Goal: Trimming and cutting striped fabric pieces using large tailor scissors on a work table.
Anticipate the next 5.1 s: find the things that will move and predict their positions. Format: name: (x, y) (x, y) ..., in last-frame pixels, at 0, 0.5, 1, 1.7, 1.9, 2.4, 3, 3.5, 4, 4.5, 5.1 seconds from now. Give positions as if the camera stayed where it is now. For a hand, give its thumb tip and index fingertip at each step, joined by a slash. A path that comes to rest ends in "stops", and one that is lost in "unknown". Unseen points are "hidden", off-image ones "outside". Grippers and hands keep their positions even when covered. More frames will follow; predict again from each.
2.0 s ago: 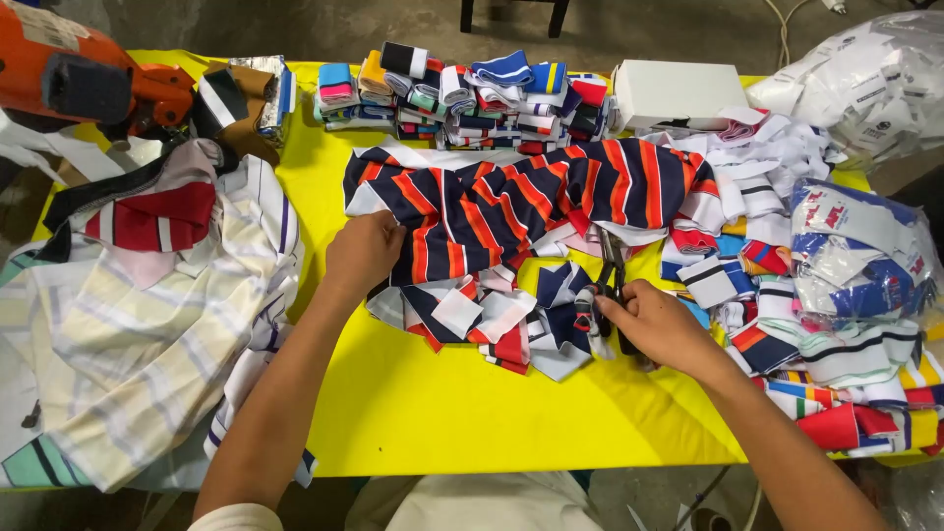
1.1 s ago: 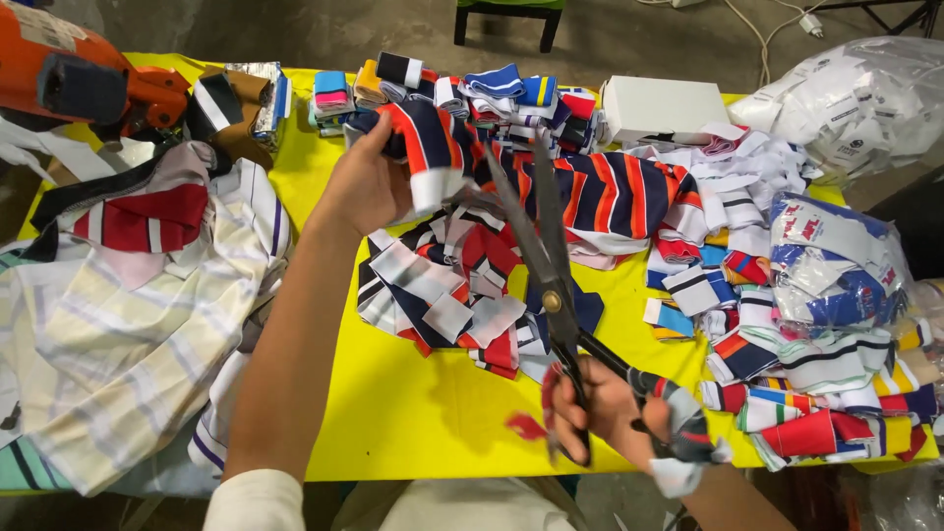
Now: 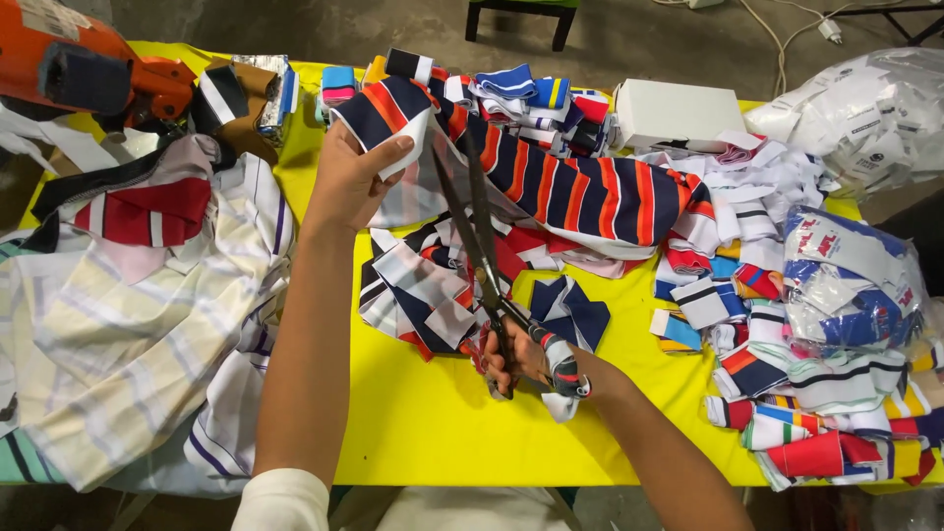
large black tailor scissors: (485, 280) (479, 282) (471, 281) (477, 269) (481, 269) (474, 276) (471, 277) (464, 259) (463, 258) (473, 264) (473, 264)
navy and orange striped fabric: (531, 177) (532, 186) (537, 196) (537, 196) (537, 196) (537, 196) (537, 195) (540, 171) (535, 172) (541, 184) (540, 184)
white fabric with thin purple stripes: (236, 406) (236, 406) (236, 406) (363, 304) (356, 339) (376, 391) stops
cream fabric with pale stripes: (125, 351) (125, 351) (125, 351) (182, 348) (166, 345) (164, 376) stops
left hand: (411, 140)/(380, 118) (431, 158)/(406, 119) (374, 250)/(360, 209) (388, 345)/(384, 337) (356, 388)/(341, 379) (323, 57)/(319, 130) (404, 102)/(409, 120) (407, 102)/(405, 104) (403, 140)/(396, 133) (393, 98)/(442, 130) (401, 105)/(410, 126)
right hand: (498, 316)/(489, 352) (507, 363)/(477, 350) (481, 372)/(468, 352) (500, 321)/(469, 329) (514, 308)/(479, 329) (495, 344)/(468, 328) (488, 349)/(469, 330) (468, 324)/(450, 295) (465, 270)/(451, 298) (489, 291)/(466, 310) (490, 329)/(466, 296)

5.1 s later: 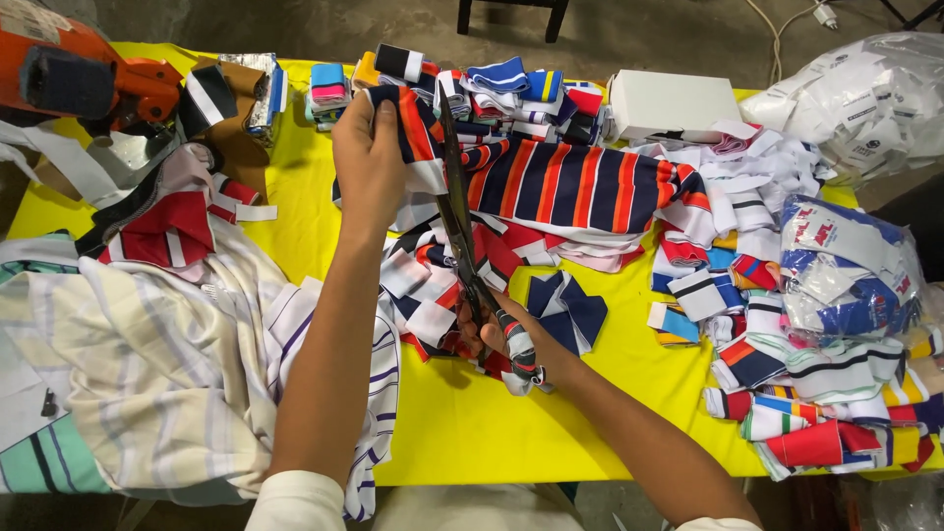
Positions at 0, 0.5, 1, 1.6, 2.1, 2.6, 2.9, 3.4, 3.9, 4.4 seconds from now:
large black tailor scissors: (465, 263) (460, 265) (460, 261) (468, 258) (466, 255) (467, 252) (466, 253) (464, 251) (474, 246) (474, 244)
left hand: (386, 103)/(396, 124) (407, 90)/(425, 114) (408, 96)/(406, 97) (444, 120)/(424, 100) (397, 96)/(409, 115) (395, 93)/(408, 85) (394, 93)/(405, 83) (393, 94)/(405, 85) (416, 100)/(425, 86) (418, 102)/(429, 88)
right hand: (483, 328)/(459, 295) (478, 335)/(452, 315) (486, 340)/(458, 322) (478, 334)/(467, 324) (475, 327)/(473, 325) (468, 322)/(475, 328) (467, 322)/(474, 327) (466, 319)/(479, 333) (474, 323)/(480, 326) (473, 316)/(478, 327)

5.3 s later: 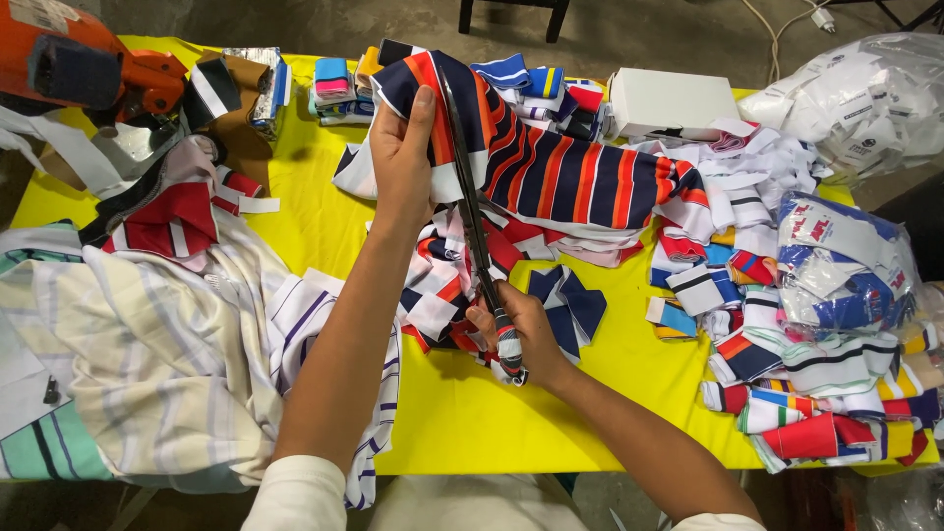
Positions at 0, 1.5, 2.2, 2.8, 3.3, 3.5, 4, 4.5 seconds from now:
large black tailor scissors: (475, 236) (548, 229) (493, 228) (536, 216) (471, 234) (481, 231) (476, 230) (495, 225)
left hand: (425, 93)/(433, 80) (373, 88)/(412, 91) (403, 124)/(405, 139) (430, 106)/(438, 121) (387, 68)/(387, 93) (384, 66)/(375, 96) (388, 64)/(395, 90) (464, 105)/(454, 86)
right hand: (469, 309)/(482, 321) (596, 308)/(543, 306) (492, 293)/(500, 270) (545, 255)/(522, 250) (494, 312)/(488, 312) (499, 304)/(493, 307) (502, 310)/(496, 312) (509, 304)/(500, 302)

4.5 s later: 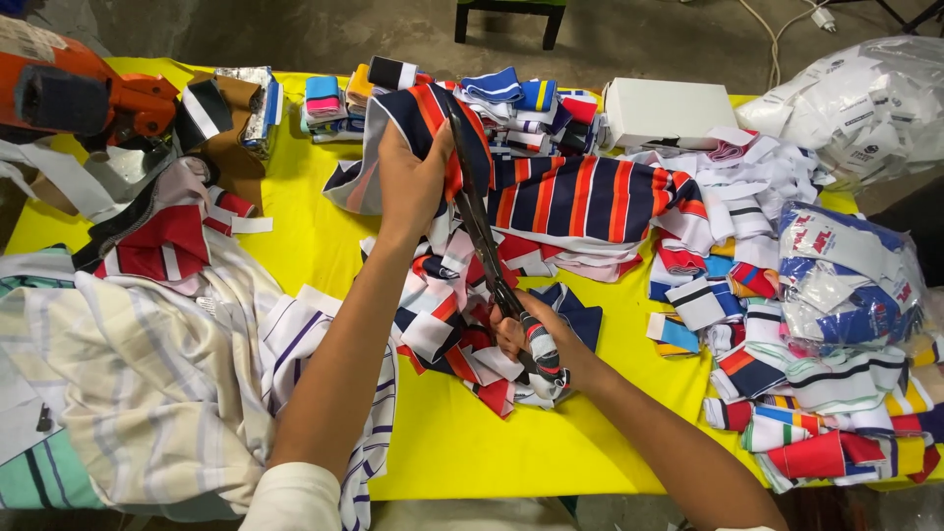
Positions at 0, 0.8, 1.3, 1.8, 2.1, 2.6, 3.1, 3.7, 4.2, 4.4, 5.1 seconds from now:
left hand: (448, 125)/(437, 104) (411, 115)/(434, 143) (407, 116)/(430, 108) (418, 114)/(423, 86) (423, 123)/(421, 92) (421, 120)/(409, 80) (422, 107)/(448, 133) (410, 102)/(410, 78) (418, 107)/(413, 83) (420, 109)/(410, 88) (418, 109)/(420, 83)
right hand: (499, 325)/(491, 322) (492, 325)/(480, 321) (483, 330)/(478, 310) (491, 327)/(483, 305) (494, 326)/(483, 306) (494, 345)/(494, 301) (491, 329)/(488, 330) (497, 337)/(488, 322) (491, 331)/(487, 322) (489, 330)/(490, 333) (482, 329)/(486, 329)

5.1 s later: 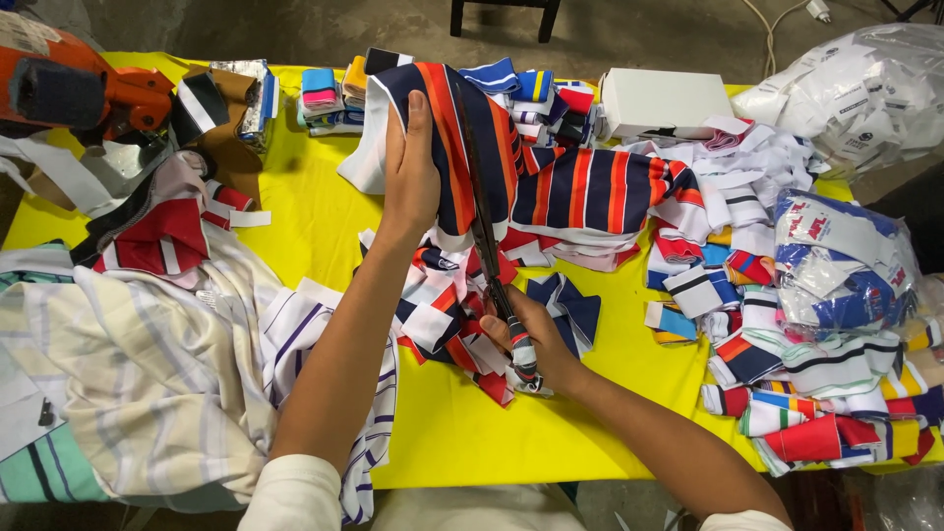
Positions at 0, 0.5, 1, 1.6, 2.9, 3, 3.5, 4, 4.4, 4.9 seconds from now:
large black tailor scissors: (485, 243) (484, 243) (496, 247) (491, 243) (506, 279) (500, 292) (480, 310) stops
navy and orange striped fabric: (525, 177) (523, 177) (531, 178) (528, 179) (510, 183) (504, 181) (507, 187) (509, 159) (510, 168) (505, 178)
left hand: (416, 97)/(418, 73) (415, 97)/(409, 73) (438, 110)/(434, 85) (433, 109)/(428, 81) (354, 88)/(371, 118) (330, 93)/(345, 107) (430, 107)/(445, 101) (455, 110)/(447, 142) (406, 85)/(423, 107) (433, 105)/(418, 151)
right hand: (481, 317)/(485, 318) (480, 317)/(482, 320) (491, 321)/(493, 322) (487, 315)/(488, 318) (516, 332)/(529, 313) (541, 348)/(536, 291) (526, 267)/(538, 206) (540, 175)/(525, 166) (556, 201)/(559, 203) (570, 203)/(568, 175)

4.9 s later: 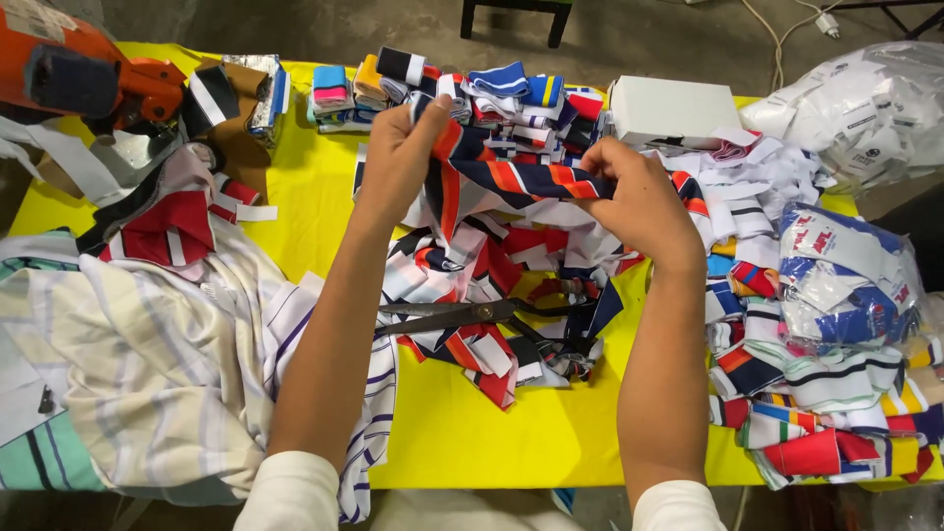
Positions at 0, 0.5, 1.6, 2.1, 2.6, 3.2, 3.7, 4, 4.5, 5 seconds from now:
navy and orange striped fabric: (516, 177) (518, 114) (543, 177) (545, 183) (542, 186) (549, 189) stops
left hand: (448, 101)/(430, 146) (342, 56)/(361, 90) (386, 88)/(412, 110) (428, 114)/(444, 128) (432, 117)/(435, 127) (423, 183)/(409, 174) (432, 182)/(408, 170) (431, 182)/(409, 171) (422, 182)/(413, 181) (422, 190)/(414, 180)
right hand: (580, 204)/(579, 176) (676, 127)/(670, 94) (714, 123)/(712, 115) (573, 235)/(583, 206) (573, 282)/(564, 262) (564, 343)/(546, 304) stops

